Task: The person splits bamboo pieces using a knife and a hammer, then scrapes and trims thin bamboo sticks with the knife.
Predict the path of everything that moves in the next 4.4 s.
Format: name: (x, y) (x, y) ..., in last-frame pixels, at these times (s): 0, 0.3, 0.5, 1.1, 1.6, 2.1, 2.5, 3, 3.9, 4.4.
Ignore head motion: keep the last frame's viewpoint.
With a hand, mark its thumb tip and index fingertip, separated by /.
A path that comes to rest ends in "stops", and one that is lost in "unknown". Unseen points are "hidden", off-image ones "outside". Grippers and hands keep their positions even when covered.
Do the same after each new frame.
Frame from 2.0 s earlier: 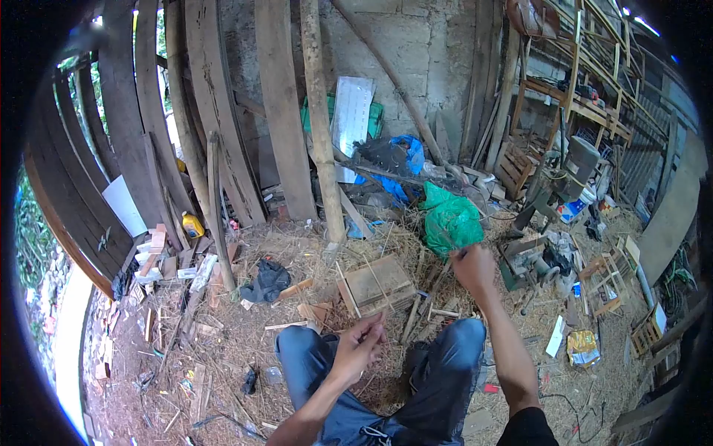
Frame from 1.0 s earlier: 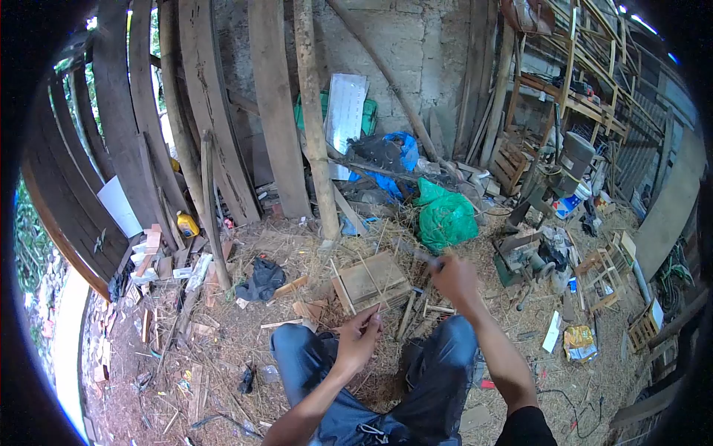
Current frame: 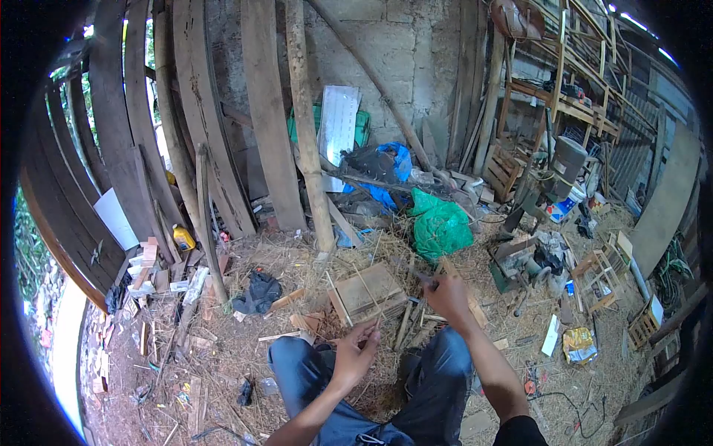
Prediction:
knife with black handle: (423, 279) (390, 308) (386, 316) (436, 261) (426, 266) (388, 319) (425, 276) (401, 297) (435, 262) (388, 305)
thin bamboo stick: (380, 317) (387, 318) (390, 323) (394, 323) (382, 341) (383, 336) (372, 340) (383, 324) (388, 315) (380, 313)
left hand: (379, 334)/(378, 323) (384, 329)/(383, 318) (389, 332)/(389, 323) (386, 346)/(387, 336) (384, 332)/(387, 318) (385, 332)/(389, 336) (375, 335)/(381, 320) (383, 321)/(391, 310) (382, 327)/(387, 317) (382, 315)/(388, 312)
right hand: (427, 283)/(432, 283) (406, 312)/(404, 307) (405, 317)/(404, 313) (423, 283)/(423, 288) (410, 288)/(407, 292) (406, 295)/(415, 313) (430, 280)/(435, 288) (418, 283)/(423, 297) (445, 271)/(451, 280) (402, 286)/(409, 299)

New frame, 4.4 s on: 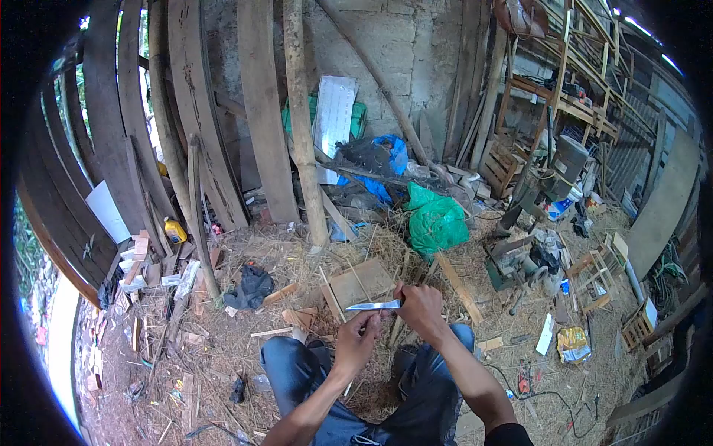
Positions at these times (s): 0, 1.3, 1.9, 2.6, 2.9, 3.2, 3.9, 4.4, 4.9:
knife with black handle: (384, 306) (404, 263) (395, 272) (380, 306) (390, 288) (449, 245) (392, 289) (442, 264) (407, 274)
thin bamboo stick: (377, 316) (367, 307) (375, 279) (391, 278) (389, 287) (394, 302) (388, 275) (389, 292) (392, 289)
left hand: (379, 318)/(386, 315) (325, 329)/(333, 325) (364, 309)/(373, 297) (378, 312)/(384, 294) (376, 315)/(385, 297) (366, 340)/(379, 325) (369, 312)/(379, 297) (367, 324)/(379, 310) (376, 329)/(383, 313)
right hand: (399, 287)/(406, 300) (406, 276)/(408, 269) (411, 284)/(409, 269) (396, 296)/(397, 296) (408, 277)/(406, 275) (450, 258)/(456, 261) (411, 282)/(412, 283) (441, 269)/(450, 273) (422, 277)/(424, 279)

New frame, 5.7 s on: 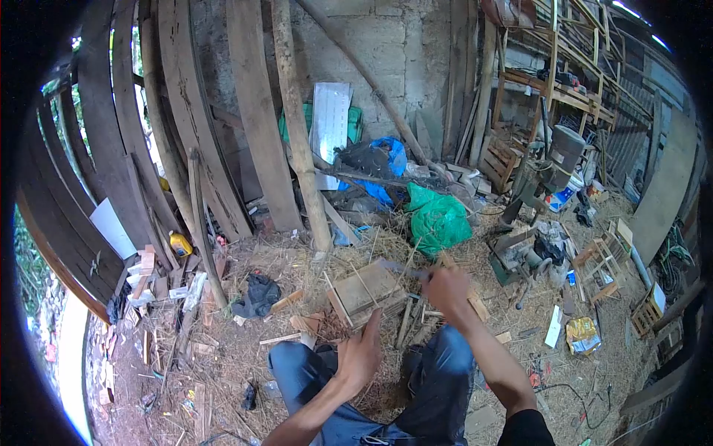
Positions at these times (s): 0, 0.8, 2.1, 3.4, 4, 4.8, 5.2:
knife with black handle: (412, 272) (405, 287) (421, 265) (385, 308) (423, 264) (420, 260) (417, 261)
thin bamboo stick: (396, 284) (387, 283) (397, 305) (399, 282) (385, 300) (397, 298) (386, 298)
left hand: (372, 337)/(375, 310) (372, 320)/(377, 312) (381, 332)/(384, 338) (380, 322)/(389, 331) (372, 328)/(381, 337) (380, 333)/(384, 340) (371, 329)/(374, 336)
right hand: (426, 277)/(426, 275) (414, 286)/(417, 284) (435, 275)/(438, 275) (402, 302)/(402, 301) (439, 266)/(445, 271) (435, 264)/(435, 267) (433, 266)/(434, 268)

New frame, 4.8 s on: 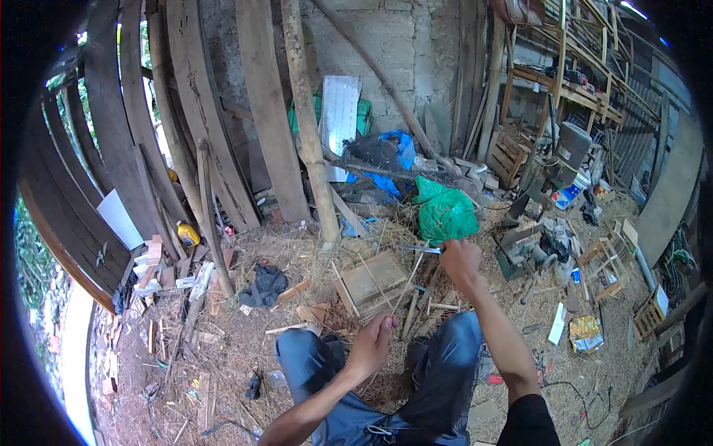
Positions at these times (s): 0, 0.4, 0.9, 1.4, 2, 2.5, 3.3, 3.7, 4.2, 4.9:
knife with black handle: (428, 250) (425, 251) (440, 243) (435, 215) (395, 271) (423, 245) (408, 260) (400, 273) (439, 228) (393, 304)
thin bamboo stick: (405, 285) (395, 285) (392, 277) (401, 286) (402, 285) (402, 291) (385, 286) (363, 285) (383, 304) (397, 291)
left hand: (387, 320)/(391, 326) (378, 315)/(382, 323) (370, 317)/(372, 321) (380, 314)/(389, 322) (380, 321)/(381, 326) (374, 318)/(378, 323) (367, 287)/(376, 291) (350, 277)/(354, 272) (346, 328)/(352, 322) (390, 310)/(394, 291)
right hand: (442, 254)/(442, 257) (440, 256)/(441, 258) (440, 250)/(443, 255) (428, 236)/(424, 245) (410, 283)/(414, 295) (419, 275)/(415, 280) (400, 286)/(403, 287) (396, 302)/(398, 299) (429, 253)/(427, 260) (403, 290)/(410, 298)

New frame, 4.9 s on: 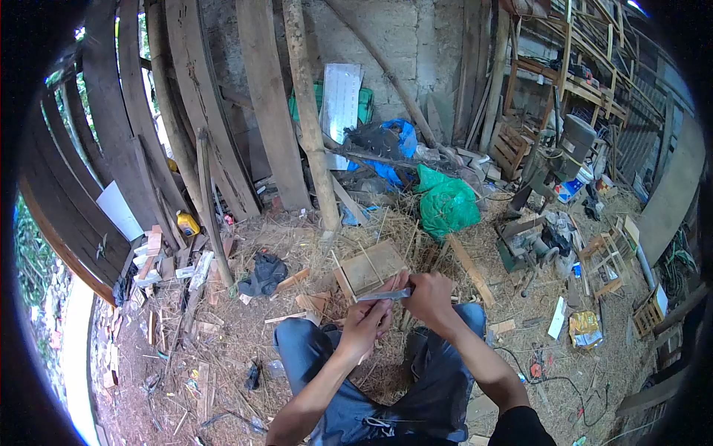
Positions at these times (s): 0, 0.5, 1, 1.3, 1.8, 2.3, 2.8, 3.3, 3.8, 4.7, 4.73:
knife with black handle: (393, 294) (386, 299) (397, 290) (403, 285) (407, 275) (381, 301) (389, 294) (388, 300) (437, 240) (406, 251) (409, 250)
thin bamboo stick: (397, 281) (392, 287) (393, 303) (387, 306) (372, 300) (382, 296) (379, 310) (381, 310) (382, 303) (376, 286) (375, 286)
left hand: (390, 300)/(394, 280) (383, 309)/(389, 290) (386, 317)/(393, 301) (383, 318)/(390, 302) (367, 310)/(374, 290) (380, 303)/(387, 285) (375, 310)/(382, 296) (376, 318)/(383, 303) (370, 327)/(375, 308) (367, 311)/(370, 312) (366, 308)/(369, 309)
right hand: (403, 280)/(410, 288) (403, 284)/(409, 291) (410, 277)/(419, 286) (409, 274)/(418, 283) (407, 282)/(414, 288) (394, 289)/(398, 291) (402, 287)/(403, 287) (406, 296)/(403, 290) (424, 255)/(423, 261) (410, 252)/(394, 263) (410, 251)/(393, 262)

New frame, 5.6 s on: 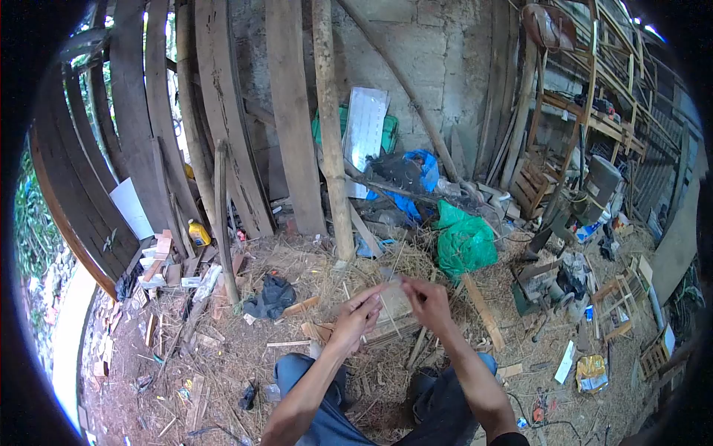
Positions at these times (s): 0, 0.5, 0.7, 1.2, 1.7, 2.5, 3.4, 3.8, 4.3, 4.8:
knife with black handle: (398, 280) (410, 273) (446, 257) (439, 257) (398, 288) (410, 272) (387, 295) (414, 268) (394, 290) (415, 274)
thin bamboo stick: (392, 284) (401, 289) (406, 287) (408, 302) (393, 307) (396, 306) (386, 305) (396, 301) (389, 306) (393, 291)
left hand: (376, 298)/(380, 285) (385, 302)/(393, 293) (379, 307)/(387, 299) (388, 313)/(391, 311) (385, 304)/(390, 304) (384, 306)/(389, 307) (384, 303)/(389, 308) (382, 307)/(385, 312) (379, 305)/(381, 312) (377, 294)/(383, 298)
right hand: (405, 286)/(403, 277) (417, 284)/(415, 274) (449, 266)/(443, 264) (441, 267)/(437, 273) (406, 299)/(402, 298) (416, 282)/(414, 285) (406, 304)/(402, 298) (416, 288)/(415, 287) (407, 305)/(406, 300) (408, 284)/(408, 289)

